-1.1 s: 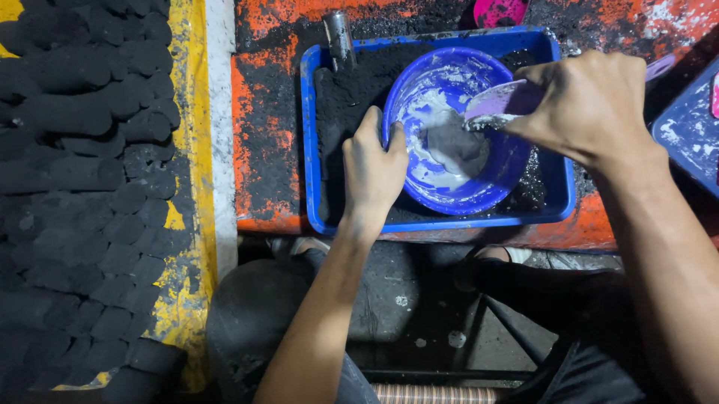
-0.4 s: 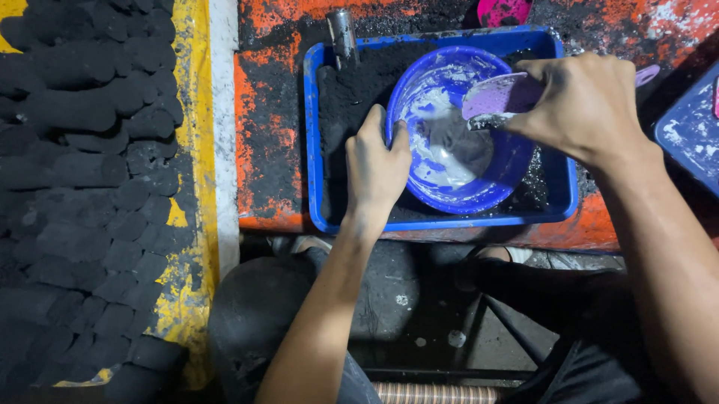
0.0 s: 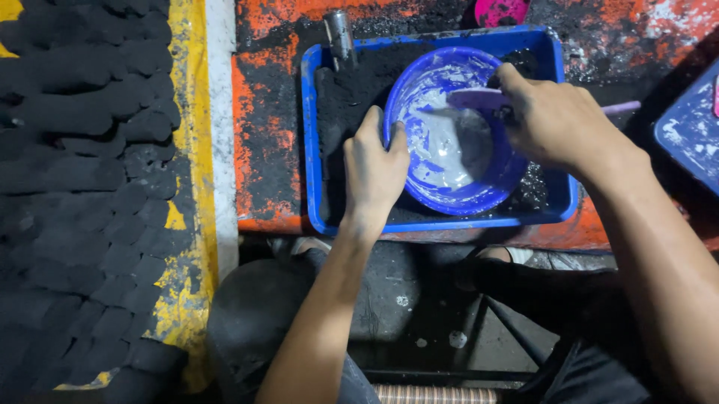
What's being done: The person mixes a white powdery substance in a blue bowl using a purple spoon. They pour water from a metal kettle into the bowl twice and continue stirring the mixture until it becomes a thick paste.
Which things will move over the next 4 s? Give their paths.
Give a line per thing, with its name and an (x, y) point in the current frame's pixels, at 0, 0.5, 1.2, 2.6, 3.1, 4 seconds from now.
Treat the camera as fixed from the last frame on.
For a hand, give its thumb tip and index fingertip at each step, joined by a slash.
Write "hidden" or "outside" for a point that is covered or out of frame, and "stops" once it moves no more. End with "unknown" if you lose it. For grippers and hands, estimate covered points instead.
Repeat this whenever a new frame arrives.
round blue bowl: (456, 130) (455, 130) (459, 131) (460, 137) (463, 138) (471, 141)
purple plastic spoon: (537, 103) (533, 118) (482, 113) (511, 107) (497, 156) (522, 157)
left hand: (397, 125)/(389, 136) (396, 126)/(388, 134) (396, 139)/(392, 132) (396, 134)/(393, 129) (396, 134)/(391, 130) (403, 118)/(397, 125)
right hand: (517, 130)/(507, 83) (490, 109)/(510, 69) (458, 123)/(445, 101) (479, 112)/(483, 99) (476, 172)/(484, 164) (489, 167)/(487, 127)

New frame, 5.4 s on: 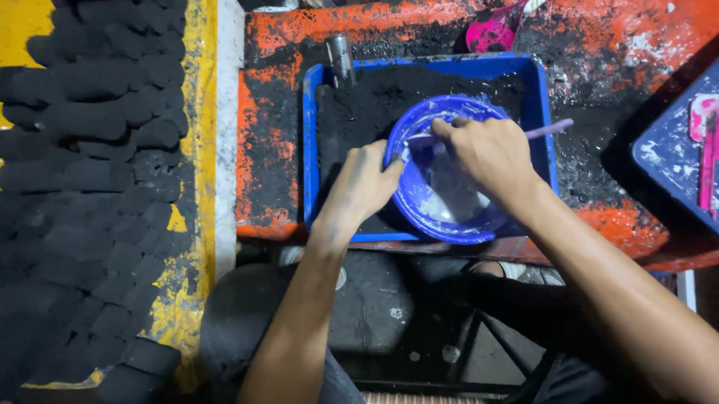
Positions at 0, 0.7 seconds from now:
purple plastic spoon: (486, 136) (479, 121)

